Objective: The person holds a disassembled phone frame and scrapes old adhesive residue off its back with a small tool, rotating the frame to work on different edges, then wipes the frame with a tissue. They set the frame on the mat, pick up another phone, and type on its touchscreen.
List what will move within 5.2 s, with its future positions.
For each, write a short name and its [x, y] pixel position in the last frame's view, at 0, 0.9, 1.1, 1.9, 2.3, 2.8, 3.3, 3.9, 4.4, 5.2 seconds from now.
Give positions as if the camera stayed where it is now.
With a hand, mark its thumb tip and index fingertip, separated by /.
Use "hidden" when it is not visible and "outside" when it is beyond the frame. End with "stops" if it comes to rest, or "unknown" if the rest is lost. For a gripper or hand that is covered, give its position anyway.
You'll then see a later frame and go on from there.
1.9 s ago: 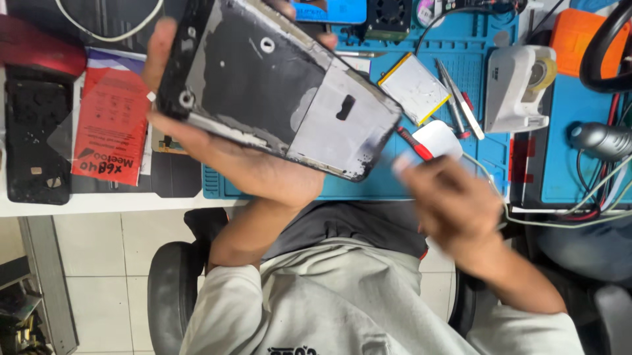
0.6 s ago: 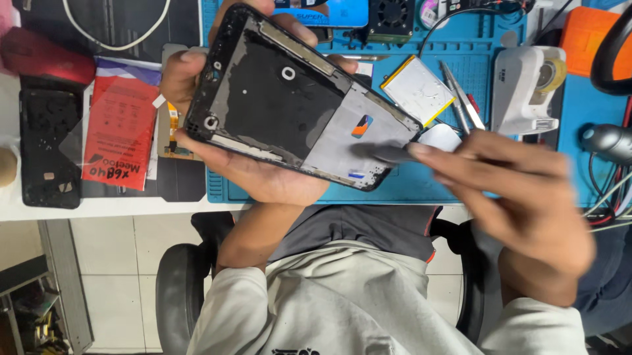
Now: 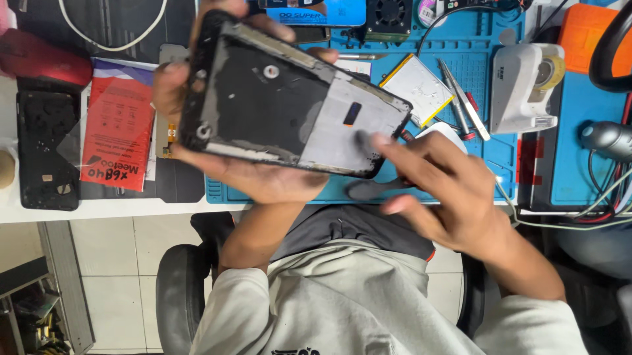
disassembled phone frame: [294, 101] [324, 95] [328, 92] [329, 104] [311, 146] [314, 129] [324, 100] [337, 99] [353, 113] [388, 113]
black and red brush: [410, 183] [468, 179] [453, 186] [443, 199] [515, 176] [479, 156] [450, 167] [457, 162] [476, 124] [509, 127]
left hand: [171, 151]/[196, 81] [182, 130]/[225, 69] [188, 128]/[239, 76] [189, 119]/[234, 52] [132, 182]/[175, 93] [160, 170]/[202, 89] [206, 140]/[241, 70] [228, 134]/[264, 72] [250, 147]/[285, 86] [290, 144]/[316, 84]
right hand: [397, 196]/[389, 158] [465, 173]/[436, 157] [467, 178]/[440, 161] [445, 184]/[428, 166] [496, 164]/[505, 146] [461, 176]/[448, 157] [455, 160]/[438, 136] [460, 157]/[447, 138] [469, 156]/[450, 135] [498, 153]/[482, 136]

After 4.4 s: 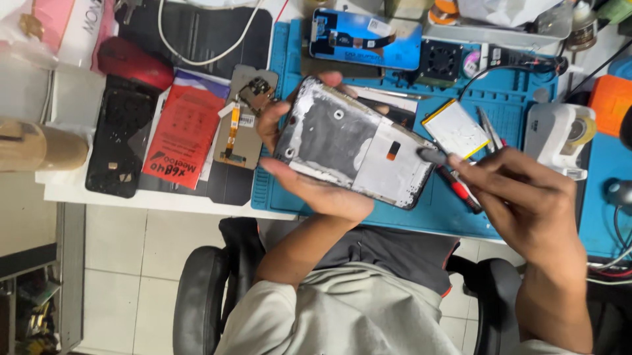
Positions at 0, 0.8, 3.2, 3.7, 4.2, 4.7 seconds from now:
disassembled phone frame: [354, 143] [386, 148] [389, 121] [414, 135] [421, 143] [434, 154]
black and red brush: [469, 168] [500, 175] hidden [513, 93] [512, 116] [526, 143]
left hand: [257, 161]/[296, 112] [293, 164]/[324, 114] [347, 100]/[411, 98] [373, 122]/[426, 109] [384, 132]/[430, 122] [399, 140]/[442, 136]
right hand: [461, 197]/[444, 175] [490, 198]/[475, 179] outside [519, 95]/[498, 75] [509, 133]/[494, 108] [528, 164]/[505, 137]

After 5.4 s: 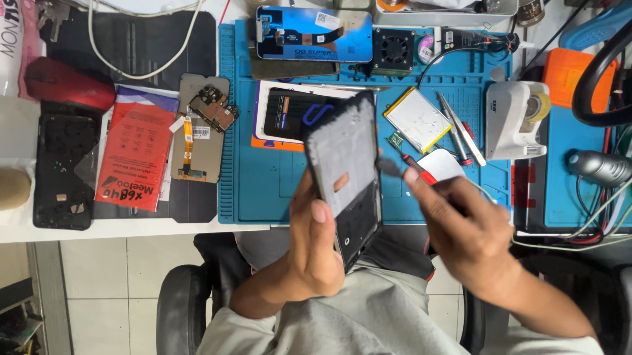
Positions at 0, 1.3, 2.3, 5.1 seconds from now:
disassembled phone frame: [346, 179] [370, 198] [362, 197] [332, 161]
black and red brush: [430, 187] [449, 192] stops
red-handled scraper tool: [421, 172] [462, 168] [472, 226] outside
left hand: [315, 203]/[342, 149] [359, 237]/[365, 178] [327, 238]/[348, 154] [294, 189]/[318, 119]
right hand: [426, 201]/[408, 176] [443, 172]/[449, 161] [436, 236]/[438, 212] outside

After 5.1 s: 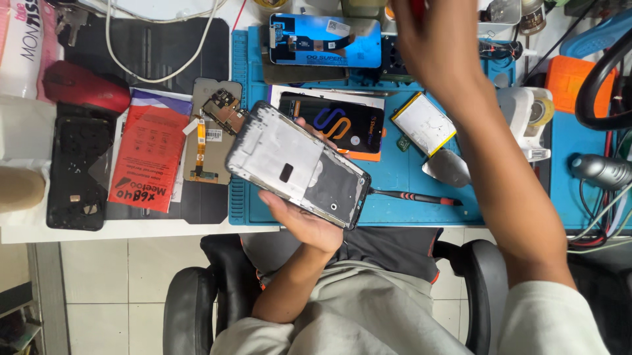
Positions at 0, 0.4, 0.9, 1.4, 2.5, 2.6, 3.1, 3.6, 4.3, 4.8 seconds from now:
disassembled phone frame: [298, 166] [291, 188] [311, 206] [335, 211] [361, 218] [364, 220] [379, 229] [370, 227] [372, 234] [380, 229]
red-handled scraper tool: [417, 10] [436, 206] [444, 214] [434, 226] [441, 229] [445, 232] [433, 214] [433, 224] [440, 234] [445, 239]
left hand: [257, 193]/[286, 125] [240, 244]/[290, 146] [267, 266]/[301, 156] [296, 252]/[332, 160] [352, 256]/[371, 184] [361, 250]/[375, 182] [386, 257]/[431, 213] [382, 259]/[412, 206] [378, 269]/[398, 202] [398, 275]/[408, 211]
right hand: outside/[406, 1] [422, 205]/[409, 182] [425, 217]/[413, 193] [415, 231]/[401, 200] [427, 238]/[417, 205] [429, 237]/[420, 206] [421, 215]/[413, 182] [416, 227]/[408, 196] [418, 233]/[417, 203] [426, 239]/[420, 209]

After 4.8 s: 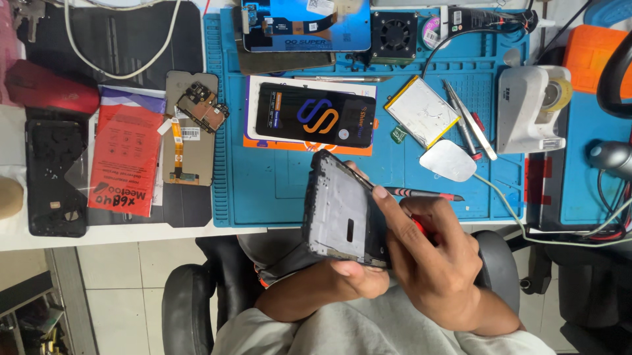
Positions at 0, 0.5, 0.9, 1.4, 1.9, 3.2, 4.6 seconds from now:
disassembled phone frame: [348, 212] [355, 209] [352, 205] [368, 216] [347, 211] [356, 229] [306, 209]
red-handled scraper tool: [415, 223] [413, 214] [415, 219] [420, 210] [424, 222] [426, 235] [405, 234]
left hand: [363, 262]/[380, 192] [378, 265]/[357, 207] [360, 247]/[375, 182] [377, 258]/[383, 188] [340, 249]/[378, 180] [348, 252]/[397, 200] [273, 255]/[298, 168]
right hand: [398, 222]/[385, 190] [397, 214]/[386, 185] [399, 220]/[386, 185] [401, 213]/[393, 182] [405, 227]/[392, 194] [404, 234]/[396, 209] [389, 230]/[376, 201]

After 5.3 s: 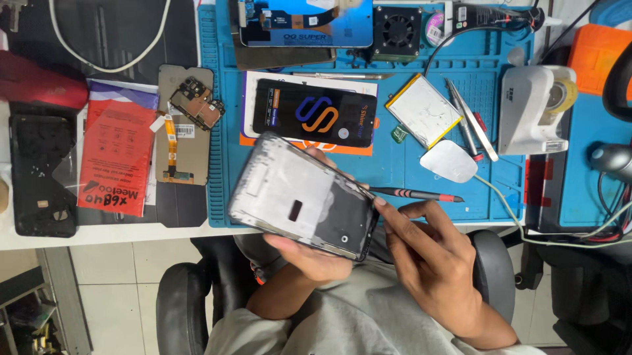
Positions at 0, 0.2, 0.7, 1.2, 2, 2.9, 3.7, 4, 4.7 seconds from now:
disassembled phone frame: [304, 199] [330, 203] [352, 214] [363, 216] [344, 213] [340, 218] [348, 225] [350, 230] [353, 243]
red-handled scraper tool: [413, 231] [414, 227] [421, 229] [430, 244] [425, 249] [420, 249] [427, 255] [420, 233] [438, 245]
left hand: [272, 239]/[306, 159] [299, 236]/[329, 158] [317, 237]/[345, 165] [316, 237]/[358, 164] [309, 246]/[343, 167] [301, 250]/[333, 168] [324, 261]/[357, 182] [331, 251]/[393, 211] [322, 264]/[380, 199]
right hand: [394, 227]/[383, 196] [397, 221]/[389, 194] [402, 216]/[396, 193] [411, 221]/[406, 197] [404, 227]/[401, 204] [400, 228]/[394, 207] [403, 231]/[401, 209] [393, 228]/[386, 203] [406, 235]/[398, 217]

